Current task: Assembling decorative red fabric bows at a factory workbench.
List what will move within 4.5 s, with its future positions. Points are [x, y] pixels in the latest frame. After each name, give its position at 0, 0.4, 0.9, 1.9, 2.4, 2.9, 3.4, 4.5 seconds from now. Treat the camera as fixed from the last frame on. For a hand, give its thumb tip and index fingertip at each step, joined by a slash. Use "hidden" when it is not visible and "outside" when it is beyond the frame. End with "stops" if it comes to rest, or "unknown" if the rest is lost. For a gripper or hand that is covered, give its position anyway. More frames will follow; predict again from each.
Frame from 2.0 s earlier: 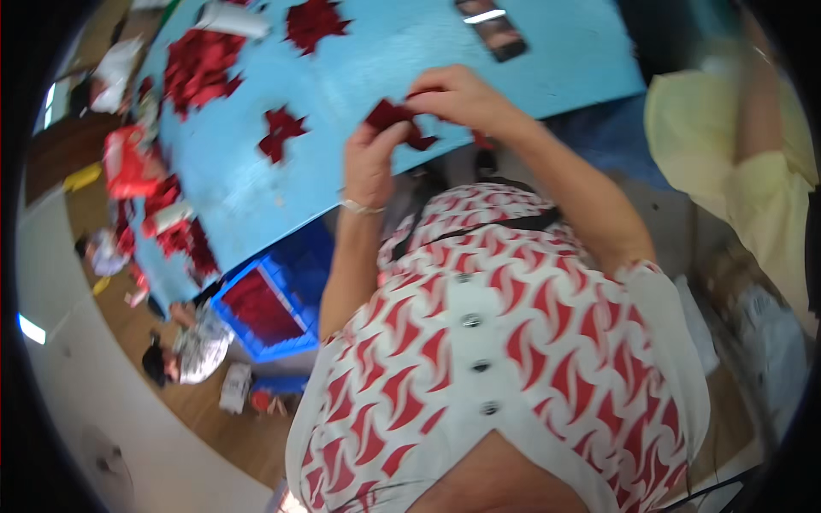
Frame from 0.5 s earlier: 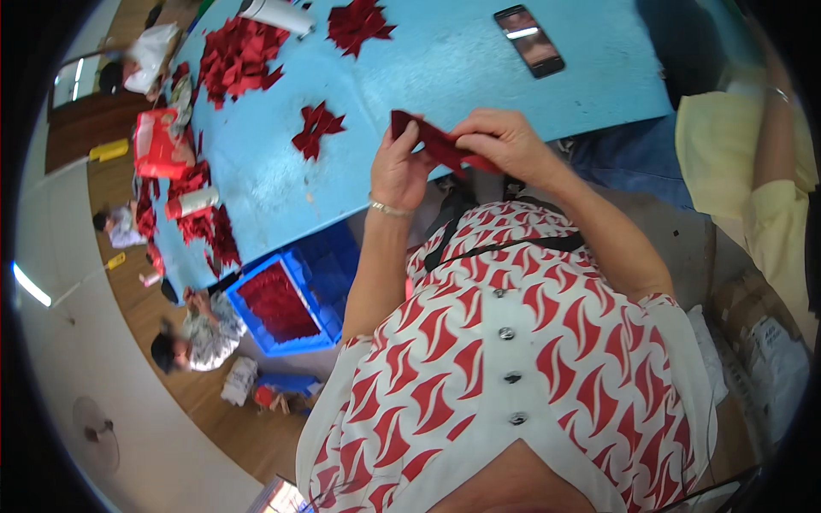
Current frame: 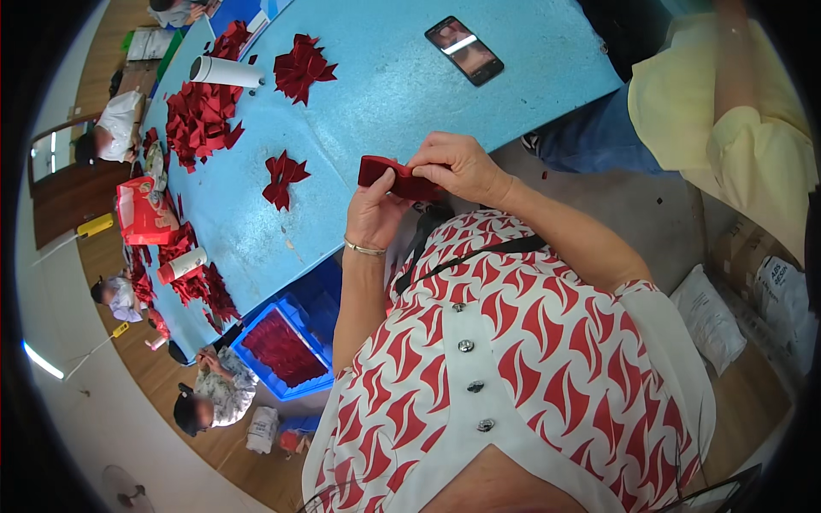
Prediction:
dark red fabric ribbon: [398, 177] [433, 171] [434, 159] [383, 172] [389, 175] [398, 176] [370, 174] [368, 176]
left hand: [395, 177]/[394, 165] [433, 173]/[433, 161] [428, 167]/[429, 145] [371, 173]/[373, 161] [379, 173]/[374, 167] [372, 164]/[362, 150] [338, 161]/[328, 164] [331, 154]/[333, 153]
right hand: [419, 171]/[414, 168] [452, 164]/[449, 160] [454, 159]/[446, 147] [386, 151]/[373, 148] [383, 153]/[371, 152] [378, 153]/[366, 150] [388, 186]/[374, 156] [392, 183]/[393, 173]

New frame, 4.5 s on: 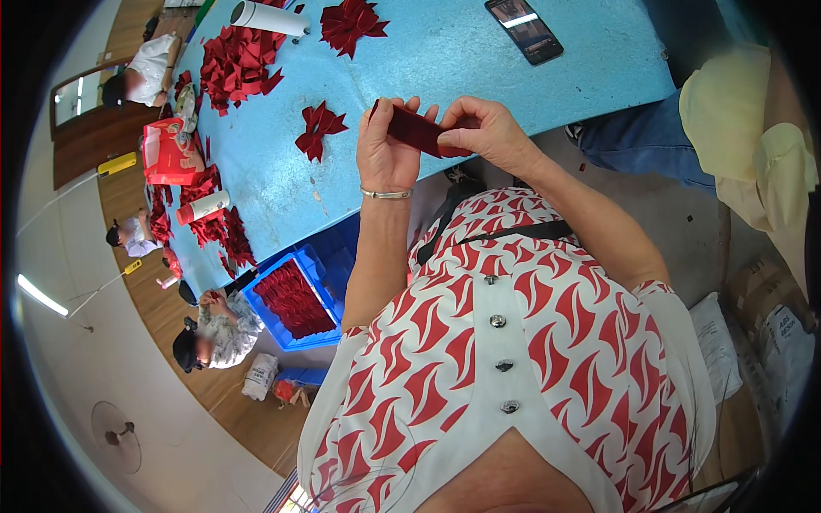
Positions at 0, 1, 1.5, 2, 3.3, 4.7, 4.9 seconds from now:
dark red fabric ribbon: [419, 132] [439, 117] [437, 128] [428, 128] [435, 126] [432, 130] [428, 123]
left hand: [384, 103]/[385, 103] [417, 106]/[423, 95] [416, 117]/[422, 107] [412, 128]/[417, 114] [427, 133]/[420, 111] stops
right hand: [443, 143]/[446, 133] [462, 140]/[458, 139] [471, 123]/[470, 124] [459, 112]/[457, 113] [441, 116]/[435, 122] [440, 117]/[435, 115] [442, 110]/[438, 110]

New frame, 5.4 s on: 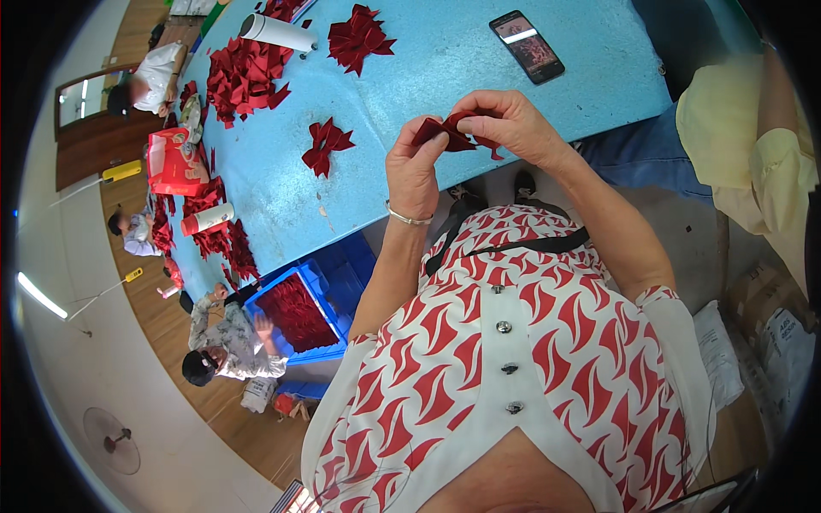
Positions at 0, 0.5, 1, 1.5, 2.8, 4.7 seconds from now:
left hand: [442, 138]/[438, 121] [449, 130]/[448, 116] [454, 127]/[453, 117] [451, 127]/[446, 120] [452, 127]/[452, 119] [432, 103]/[426, 107]
right hand: [464, 126]/[454, 122] [473, 125]/[467, 115] [472, 127]/[470, 121] [475, 119]/[472, 114] [476, 135]/[473, 123] [514, 181]/[509, 140]

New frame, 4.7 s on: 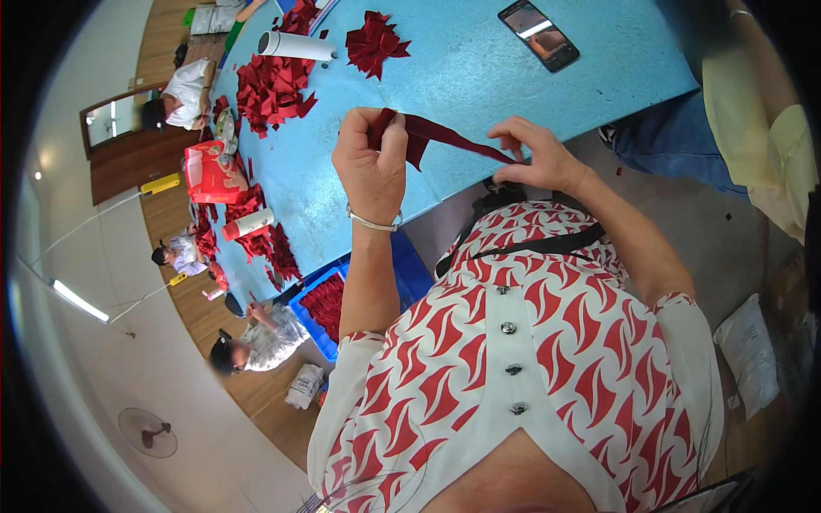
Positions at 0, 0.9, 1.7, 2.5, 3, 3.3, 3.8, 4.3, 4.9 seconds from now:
dark red fabric ribbon: [421, 133] [375, 146] [388, 151] [384, 174] [351, 145] [325, 142] [325, 153] [341, 147] [357, 139]
left hand: [394, 117]/[390, 121] [346, 124]/[344, 130] [363, 133]/[358, 135] [366, 171]/[367, 156] [343, 144]/[349, 136] [323, 134]/[327, 127] [324, 144]/[328, 137] [337, 139]/[341, 133] [357, 131]/[363, 126]
right hand: [502, 181]/[494, 140] [433, 123]/[427, 120] [426, 136]/[420, 145] [394, 154]/[393, 150] [345, 132]/[347, 126] [315, 134]/[313, 129] [329, 158]/[321, 153] [348, 160]/[335, 152] [362, 148]/[357, 141]

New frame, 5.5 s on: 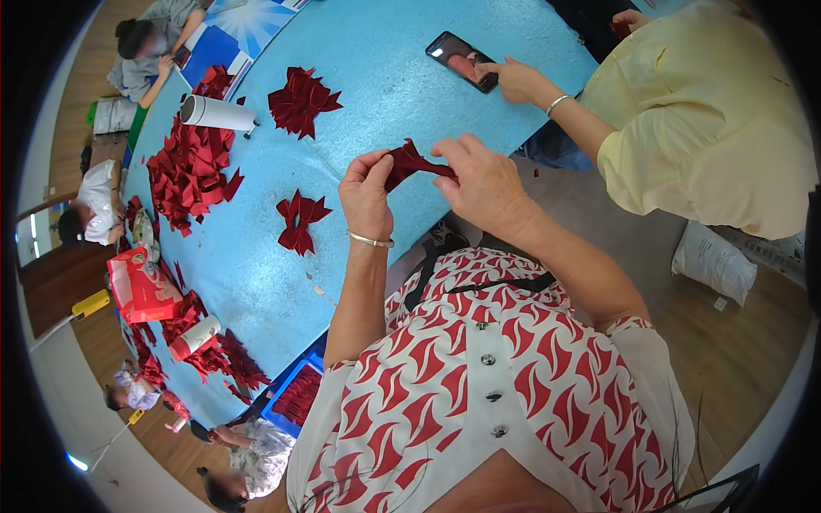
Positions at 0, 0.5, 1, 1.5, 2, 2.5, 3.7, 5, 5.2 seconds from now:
dark red fabric ribbon: [410, 160] [400, 173] [383, 164] [398, 156] [473, 153] [467, 149] [477, 148] [450, 162] [469, 143]
left hand: [386, 158]/[385, 152] [372, 162]/[372, 155] [363, 154]/[365, 146] [372, 147]/[372, 139] [447, 151]/[442, 140] [443, 150]/[437, 138] [457, 147]/[451, 136] [430, 173]/[423, 163] [452, 151]/[449, 141]
right hand: [445, 177]/[443, 159] [418, 180]/[412, 172] [395, 207]/[401, 204] [416, 209]/[427, 199] [497, 194]/[507, 180] [495, 183]/[489, 169] [500, 165]/[491, 155] [477, 202]/[476, 165] [499, 184]/[507, 169]

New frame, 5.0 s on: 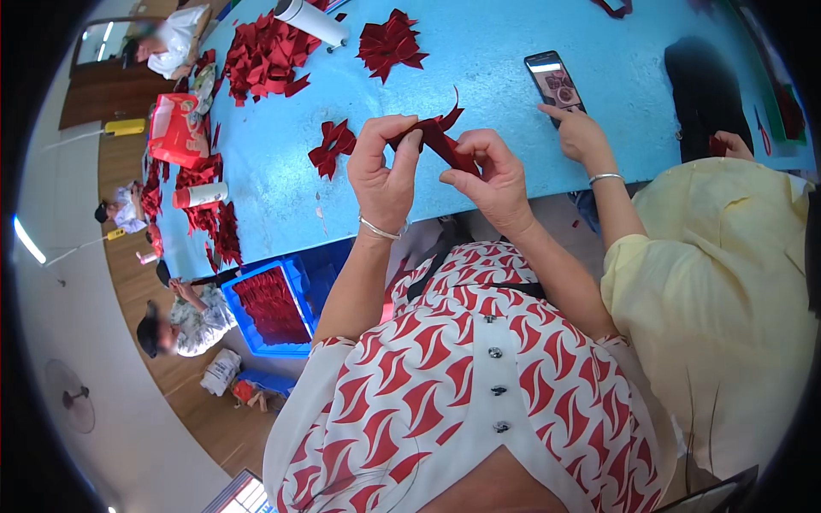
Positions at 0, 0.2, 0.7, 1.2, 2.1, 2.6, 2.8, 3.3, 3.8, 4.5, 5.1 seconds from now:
dark red fabric ribbon: [436, 135] [463, 127] [467, 135] [434, 161] [443, 170] [460, 171] [462, 171] [487, 164] [505, 179] [467, 180] [437, 169]
left hand: [414, 136]/[410, 125] [442, 126]/[441, 117] [444, 123]/[445, 109] [413, 151]/[413, 138] [426, 168]/[424, 147] [445, 162]/[441, 139] [448, 158]/[444, 140] [471, 154]/[467, 136] [498, 191]/[497, 161] [435, 178]/[438, 159] [403, 167]/[409, 153]
right hand: [447, 179]/[460, 148] [477, 175]/[489, 166] [472, 187]/[479, 186] [439, 209]/[444, 205] [446, 213]/[450, 202] [451, 212]/[450, 199] [450, 221]/[448, 207] [469, 187]/[470, 176] [509, 157]/[505, 140] [506, 156]/[504, 147] [466, 160]/[461, 159]

